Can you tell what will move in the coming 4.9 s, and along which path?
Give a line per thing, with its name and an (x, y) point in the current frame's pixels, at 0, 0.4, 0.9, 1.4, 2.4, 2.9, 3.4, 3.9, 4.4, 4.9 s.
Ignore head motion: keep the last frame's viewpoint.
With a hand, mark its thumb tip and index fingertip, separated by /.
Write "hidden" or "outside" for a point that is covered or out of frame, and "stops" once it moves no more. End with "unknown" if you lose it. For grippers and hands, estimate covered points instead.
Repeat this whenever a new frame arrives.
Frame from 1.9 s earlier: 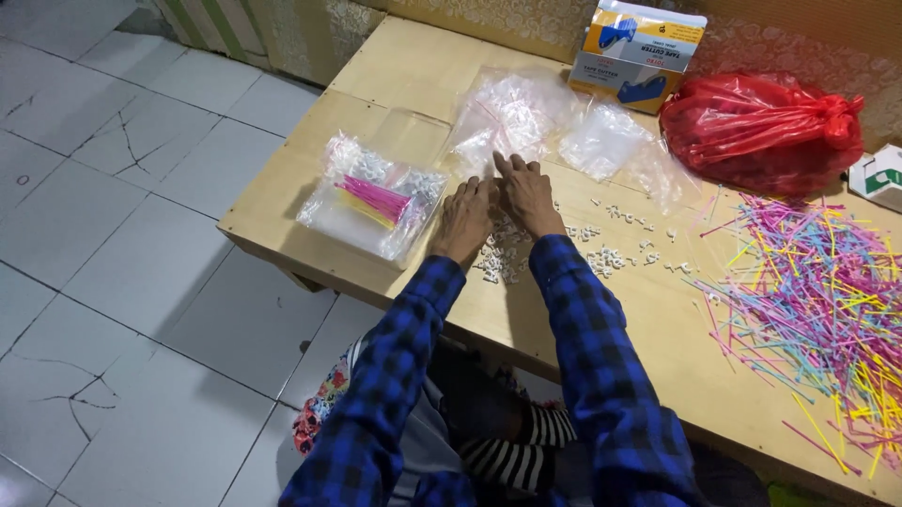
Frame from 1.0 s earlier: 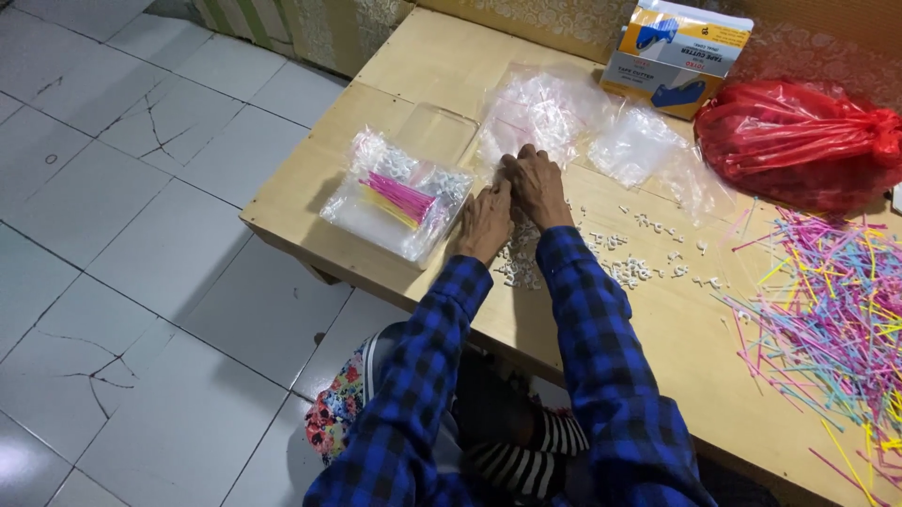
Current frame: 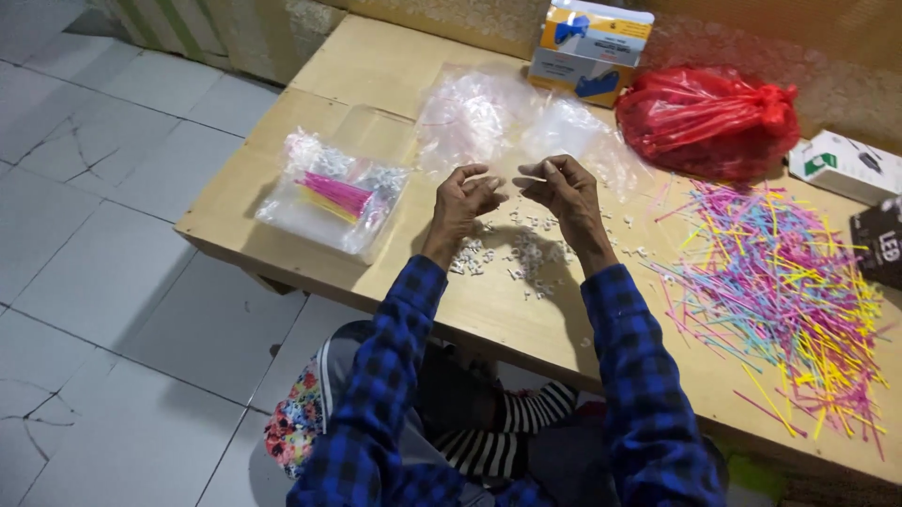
small clear zip bag: (510, 176) (556, 194) (551, 194) (551, 202) (548, 198) (547, 197) (548, 205) (549, 213) (497, 217) (470, 224)
left hand: (500, 181)/(488, 167) (548, 195)/(538, 187) (558, 190)/(555, 189) (548, 198)/(556, 195) (544, 193)/(545, 174) (542, 205)/(541, 202) (540, 213)/(541, 207) (544, 211)/(545, 208) (491, 218)/(486, 207) (463, 227)/(461, 221)
right hand: (549, 163)/(541, 167) (583, 184)/(584, 181) (551, 202)/(563, 180) (551, 196)/(572, 183) (555, 205)/(553, 203) (558, 206)/(554, 204) (543, 216)/(572, 174) (553, 234)/(554, 226) (597, 231)/(600, 214) (505, 250)/(513, 222)

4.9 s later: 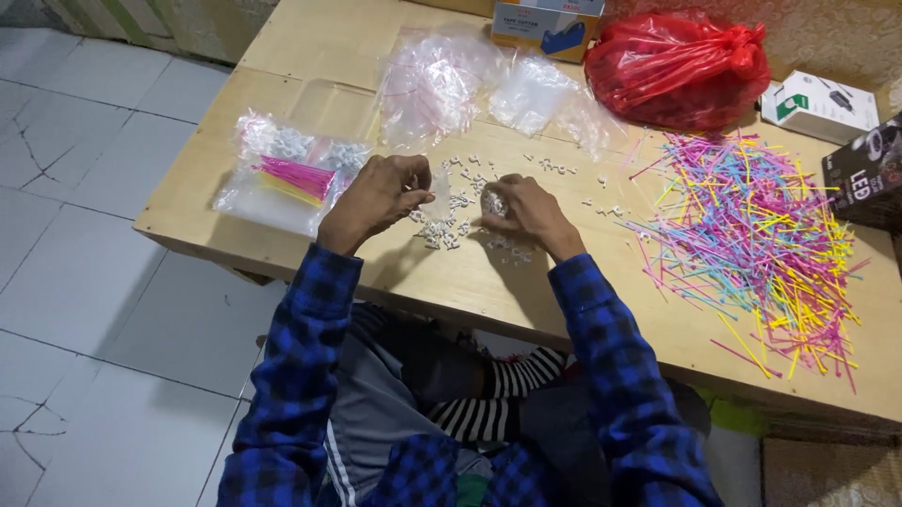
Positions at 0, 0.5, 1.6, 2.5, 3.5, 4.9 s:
small clear zip bag: (438, 196) (484, 204) (508, 200) (506, 198) (491, 206) (494, 201)
handful of small white clips: (493, 204) (521, 219) (526, 175) (511, 185) (489, 224) (489, 220)
left hand: (431, 200)/(428, 193) (484, 210)/(481, 178) (512, 211)/(510, 184) (510, 205)/(509, 183) (494, 204)/(492, 178) (496, 203)/(494, 177)
right hand: (479, 220)/(485, 190) (530, 218)/(516, 211) (520, 178)/(522, 163) (523, 181)/(506, 169) (547, 221)/(541, 208) (562, 220)/(551, 198)

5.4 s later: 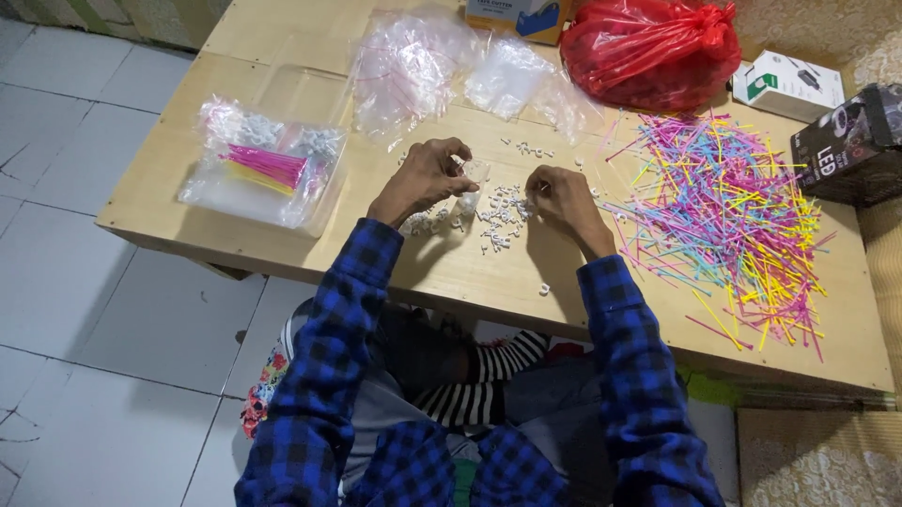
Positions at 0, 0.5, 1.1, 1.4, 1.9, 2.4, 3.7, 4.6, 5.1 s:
small clear zip bag: (471, 187) (487, 189) (508, 171) (515, 161) (520, 148) (519, 146) (514, 143) (523, 140) (524, 144)
handful of small white clips: (467, 204) (483, 205) (500, 186) (508, 176) (522, 164) stops
left hand: (471, 188)/(469, 161) (495, 191)/(493, 162) (513, 165)/(500, 143) (512, 153)/(499, 132) (511, 161)/(510, 156) (521, 177)/(515, 158) (516, 159)/(510, 154) (516, 165)/(511, 147) (518, 158)/(512, 151)
right hand: (531, 194)/(528, 187) (508, 171)/(500, 157) (501, 176)/(509, 167) (519, 157)/(524, 148) (519, 168)/(526, 143) (525, 166)/(527, 144) (519, 166)/(524, 148) (526, 156)/(525, 153) (520, 158)/(523, 153)

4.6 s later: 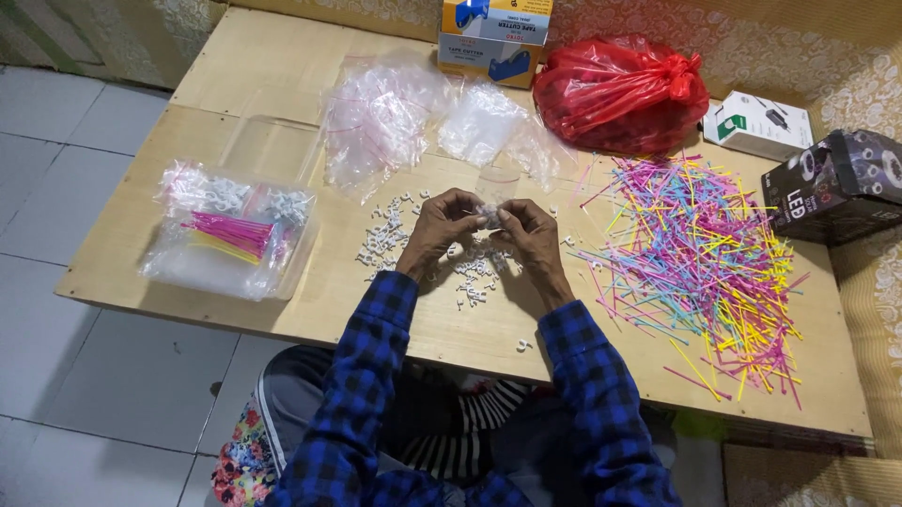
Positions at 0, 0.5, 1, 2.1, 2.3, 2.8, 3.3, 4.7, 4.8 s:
small clear zip bag: (495, 196) (496, 199) (491, 207) (484, 206) (485, 207) (483, 211) (479, 213) (406, 200) (384, 200)
handful of small white clips: (489, 215) (489, 219) (488, 225) (490, 221) (489, 223) (487, 227) (486, 229) (422, 205) (399, 205)
left hand: (488, 223)/(483, 204) (490, 215)/(485, 207) (485, 209)/(481, 208) (494, 213)/(487, 208) (490, 211)/(484, 209) (482, 211)/(475, 211) (482, 214)/(475, 213) (386, 199)/(381, 196) (361, 200)/(356, 198)
right hand: (499, 211)/(499, 207) (493, 214)/(496, 207) (501, 207)/(495, 211) (487, 226)/(493, 201) (485, 226)/(491, 203) (489, 226)/(494, 206) (488, 227)/(495, 206) (431, 196)/(437, 182) (407, 196)/(414, 179)

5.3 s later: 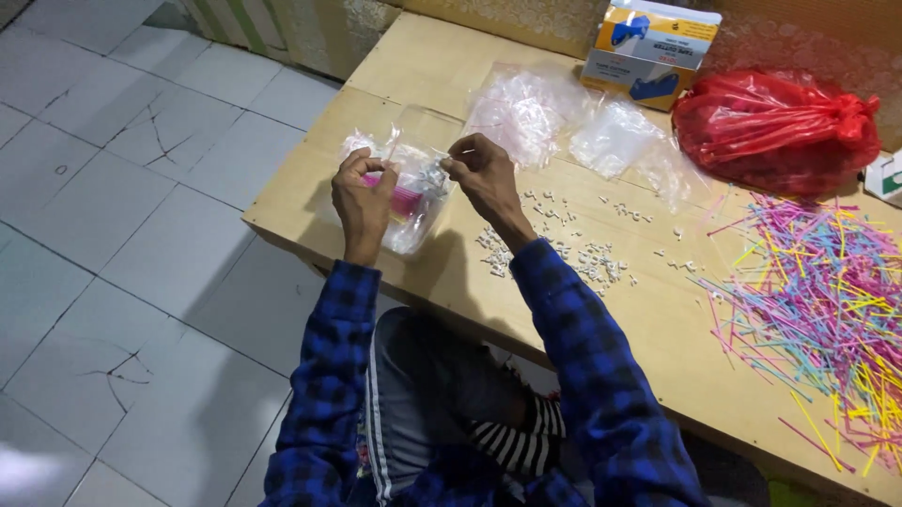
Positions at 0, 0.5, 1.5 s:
left hand: (396, 170)/(388, 170) (390, 174)/(384, 176) (415, 167)/(401, 145)
right hand: (440, 161)/(448, 150) (432, 165)/(434, 157) (474, 190)/(476, 174)

